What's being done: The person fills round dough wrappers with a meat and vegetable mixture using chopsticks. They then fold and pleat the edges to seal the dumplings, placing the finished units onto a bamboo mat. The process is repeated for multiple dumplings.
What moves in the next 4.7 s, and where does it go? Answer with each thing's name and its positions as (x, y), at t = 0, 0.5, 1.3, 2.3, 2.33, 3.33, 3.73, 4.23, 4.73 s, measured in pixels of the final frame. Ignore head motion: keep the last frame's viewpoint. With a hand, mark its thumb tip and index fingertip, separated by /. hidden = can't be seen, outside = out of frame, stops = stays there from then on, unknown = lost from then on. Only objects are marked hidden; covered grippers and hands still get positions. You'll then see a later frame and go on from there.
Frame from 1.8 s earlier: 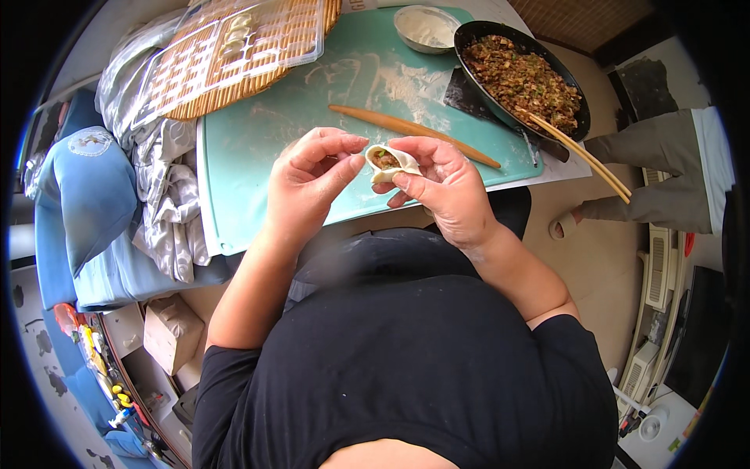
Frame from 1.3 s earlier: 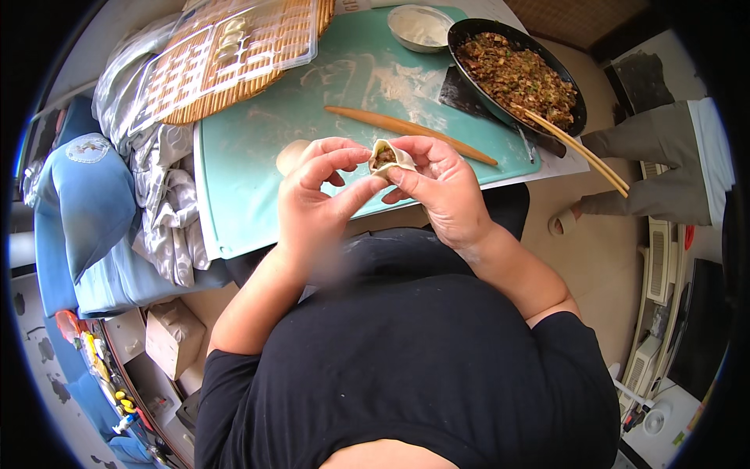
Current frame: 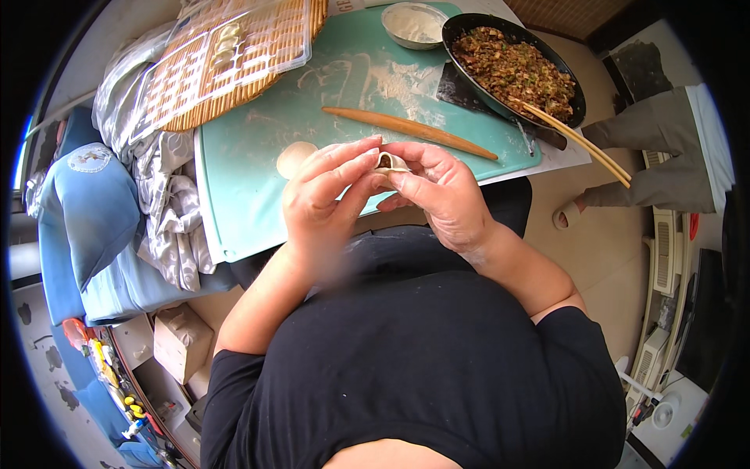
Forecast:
filled dough dumpling: (390, 165) (387, 167) (390, 179) (382, 175) (383, 175) (362, 182) (354, 180) (351, 189) (351, 194)
left hand: (381, 181)/(376, 153) (366, 178)/(367, 158) (375, 180)/(380, 164) (350, 174)/(357, 116) (352, 173)/(358, 118) (376, 189)/(371, 149) (374, 196)/(369, 158) (376, 209)/(367, 156) (376, 203)/(367, 155)
right hand: (398, 172)/(378, 148) (390, 173)/(368, 151) (390, 181)/(364, 166) (418, 140)/(370, 154) (419, 140)/(369, 154) (401, 143)/(372, 148) (381, 186)/(394, 179) (389, 184)/(390, 181) (384, 181)/(375, 173)

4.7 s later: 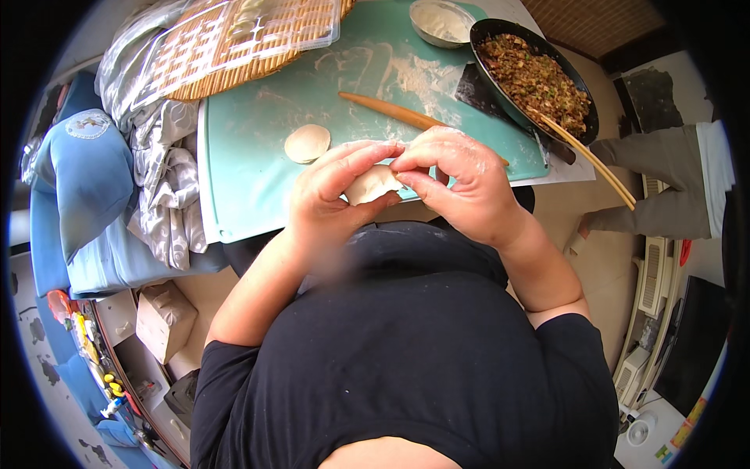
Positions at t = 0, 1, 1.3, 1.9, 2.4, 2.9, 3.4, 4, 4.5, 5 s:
filled dough dumpling: (373, 184) (374, 168) (368, 163) (327, 174) (308, 178) (298, 170) (242, 83) (235, 37) (232, 43) (237, 44)
left hand: (395, 196)/(396, 146) (387, 180)/(377, 149) (383, 176)/(370, 142) (351, 186)/(334, 144) (322, 185)/(320, 149) (320, 175)/(307, 147) (274, 161)/(267, 152) (285, 173)/(283, 169) (286, 172)/(284, 169) (280, 167)/(277, 163)
right hand: (410, 175)/(402, 166) (546, 85)/(552, 87) (469, 101)/(474, 106) (363, 173)/(385, 169) (341, 171)/(360, 166) (303, 125)/(305, 130) (263, 89)/(259, 78) (248, 37)/(248, 29) (247, 37)/(245, 29) (302, 31)/(302, 17)

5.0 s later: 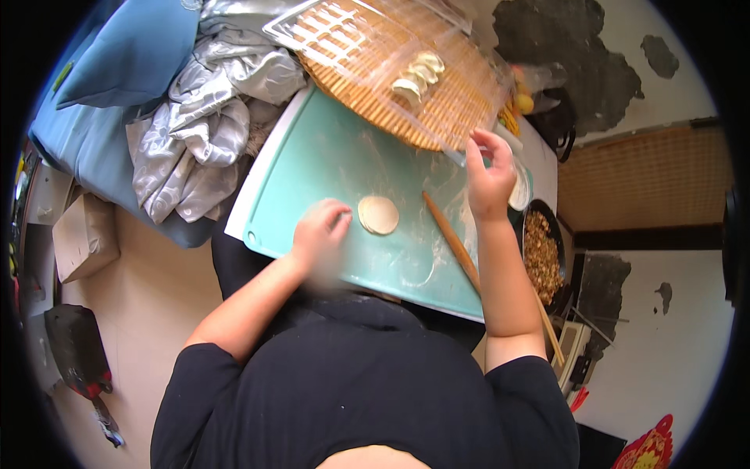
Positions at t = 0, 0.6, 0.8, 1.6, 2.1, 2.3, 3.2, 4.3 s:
round dough dumpling wrapper: (377, 215) (377, 213) (376, 213) (396, 201) (481, 246) (487, 260) (535, 254) (546, 285)
pair of long wooden chopsticks: (548, 328) (548, 328) (548, 328) (589, 311) (567, 269) (564, 267) (578, 297) (573, 311)
left hand: (346, 214)/(345, 209) (375, 200)/(374, 190) (370, 198)/(370, 190) (378, 181)/(381, 178) (465, 230)/(472, 220) (475, 242)/(479, 238) (534, 233)/(533, 239) (546, 252)/(547, 274)
right hand: (467, 143)/(474, 132) (516, 311)/(512, 308) (518, 334)/(510, 335) (592, 297)/(583, 292) (566, 255)/(557, 251) (561, 249)/(551, 247) (581, 295)/(573, 288) (590, 312)/(581, 308)

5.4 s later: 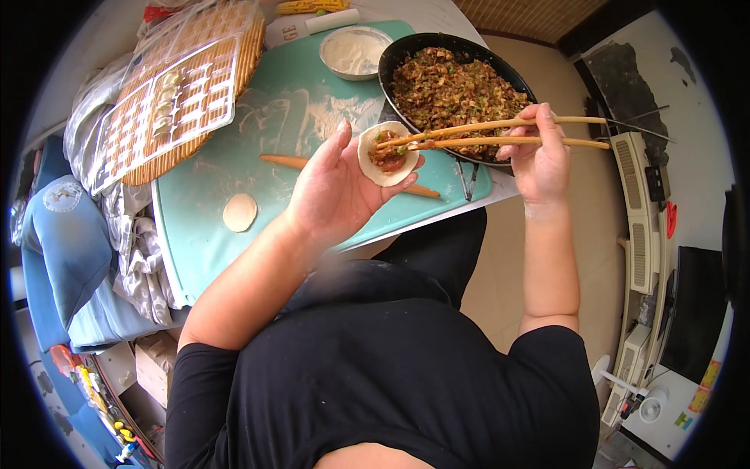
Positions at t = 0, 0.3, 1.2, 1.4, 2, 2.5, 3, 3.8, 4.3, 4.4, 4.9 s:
round dough dumpling wrapper: (388, 154) (384, 155) (351, 173) (350, 180) (338, 211) (330, 222) (328, 242) (325, 253) (319, 243) (320, 244) (327, 238)
pair of long wooden chopsticks: (497, 132) (490, 133) (522, 173) stops
left hand: (344, 118)/(406, 129) (340, 120)/(401, 129) (323, 151)/(367, 150) (323, 156)/(370, 155) (321, 192)/(347, 183) (317, 207)/(343, 192) (356, 268)/(350, 206) (352, 264)/(343, 204) (339, 257)/(330, 215) (341, 260)/(333, 215) (336, 267)/(329, 212)
right hand: (550, 108)/(527, 114) (542, 110)/(519, 116) (508, 162)/(507, 163) (483, 200)/(486, 203) (368, 243)/(353, 235) (348, 242)/(341, 241) (356, 245)/(352, 241) (351, 245)/(343, 243) (344, 244)/(337, 235) (343, 241)/(336, 233) (367, 231)/(364, 227)

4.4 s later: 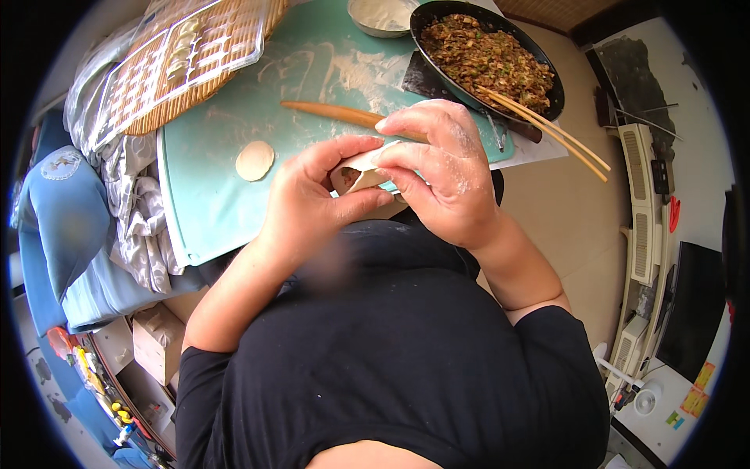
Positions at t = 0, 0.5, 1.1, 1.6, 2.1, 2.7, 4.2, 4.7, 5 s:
round dough dumpling wrapper: (362, 171) (369, 166) (364, 163) (364, 161) (357, 159) (362, 164) (357, 183) (363, 162) (389, 140)
left hand: (381, 192)/(375, 145) (378, 198)/(373, 139) (370, 191)/(365, 137) (374, 192)/(363, 135) (370, 181)/(357, 133) (372, 184)/(362, 138) (381, 200)/(372, 156) (363, 184)/(360, 135) (351, 143)/(341, 128)
right hand: (390, 168)/(387, 154) (420, 156)/(417, 150) (390, 174)/(401, 165) (404, 153)/(397, 137) (383, 167)/(389, 153) (376, 176)/(379, 129) (382, 181)/(374, 168) (396, 153)/(366, 121) (418, 132)/(386, 116)

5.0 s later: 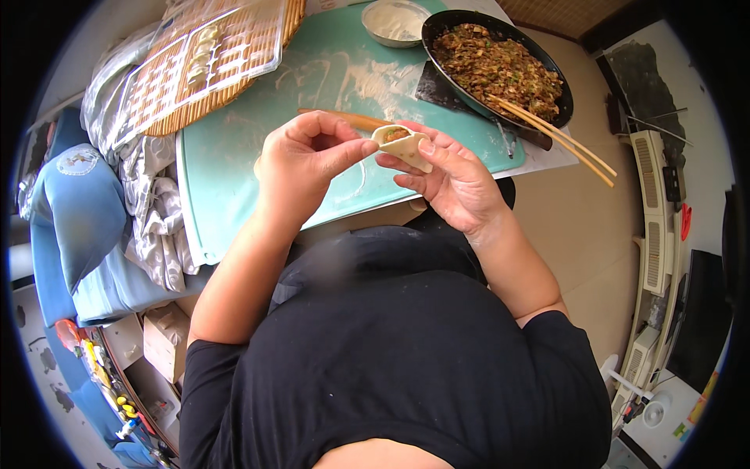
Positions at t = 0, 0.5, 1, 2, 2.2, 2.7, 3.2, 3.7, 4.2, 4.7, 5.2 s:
round dough dumpling wrapper: (401, 145) (486, 103) (523, 115) (521, 118) (517, 118) (492, 125) (475, 128) (470, 131) (468, 131) (453, 138) (450, 137)
left hand: (364, 148)/(355, 134) (472, 116)/(493, 105) (478, 61)/(473, 56) (475, 66)/(472, 51) (501, 78)/(488, 72) (475, 95)/(466, 91) (461, 123)/(449, 118) (451, 135)/(448, 121) (439, 130)/(440, 104) (438, 136)/(435, 116) (431, 141)/(432, 125)
right hand: (428, 138)/(398, 123) (510, 111)/(486, 89) (544, 124)/(525, 102) (533, 131)/(527, 106) (521, 132)/(521, 103) (490, 141)/(496, 104) (467, 144)/(479, 108) (457, 145)/(474, 111) (458, 149)/(473, 116) (448, 150)/(454, 122) (437, 146)/(447, 121)

